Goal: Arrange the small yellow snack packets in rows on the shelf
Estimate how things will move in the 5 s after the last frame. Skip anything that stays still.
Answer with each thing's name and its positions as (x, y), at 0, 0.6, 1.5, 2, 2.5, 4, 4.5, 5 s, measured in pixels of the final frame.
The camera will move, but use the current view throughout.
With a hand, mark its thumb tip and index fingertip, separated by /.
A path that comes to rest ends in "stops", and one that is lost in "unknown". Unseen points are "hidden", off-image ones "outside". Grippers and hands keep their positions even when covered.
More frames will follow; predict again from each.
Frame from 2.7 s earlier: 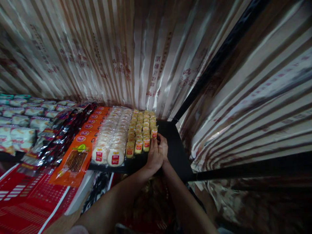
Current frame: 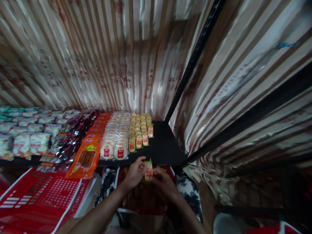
small yellow snack packet: (149, 171) (157, 145) (152, 136) stops
left hand: (147, 166)/(146, 160) (156, 157)/(156, 149) (154, 147)/(154, 141) (154, 146)/(153, 141) (152, 149)/(154, 146) unknown
right hand: (151, 178)/(148, 175) (158, 149)/(159, 149) (154, 138)/(154, 136) (153, 138)/(154, 134) (156, 138)/(157, 135) (134, 188)/(130, 185) unknown

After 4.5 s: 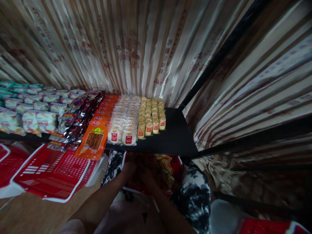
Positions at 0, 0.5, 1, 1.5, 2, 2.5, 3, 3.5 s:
small yellow snack packet: hidden hidden (156, 162) (161, 164) (162, 159) (162, 153) (164, 144) (169, 132)
left hand: (133, 164)/(138, 158) (136, 169)/(141, 170) (147, 173)/(154, 170) (152, 172)/(157, 171) (153, 163)/(155, 163) (158, 151)/(154, 143) (163, 145)/(167, 134) (166, 139)/(167, 131)

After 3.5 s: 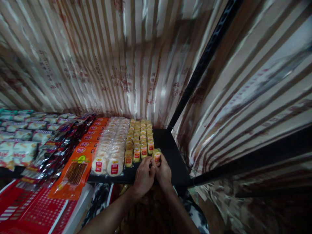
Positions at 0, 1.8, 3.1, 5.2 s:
right hand: (154, 160)/(158, 153) (138, 201)/(134, 196) (142, 201)/(140, 193) unknown

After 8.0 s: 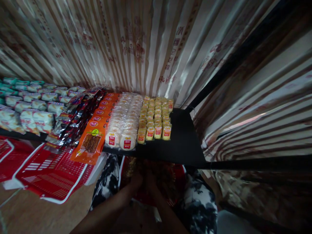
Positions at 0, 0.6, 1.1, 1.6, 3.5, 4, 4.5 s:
small yellow snack packet: hidden (152, 169) (159, 166) (170, 158) hidden hidden (171, 109)

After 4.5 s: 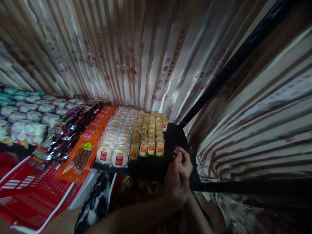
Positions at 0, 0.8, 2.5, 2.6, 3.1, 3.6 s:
small yellow snack packet: hidden hidden hidden (133, 203) (145, 213) (171, 201)
left hand: (184, 174)/(179, 158) (133, 176)/(133, 173) (129, 192)/(134, 189) (129, 194)/(134, 191) (138, 188)/(140, 186) (160, 190)/(155, 175)

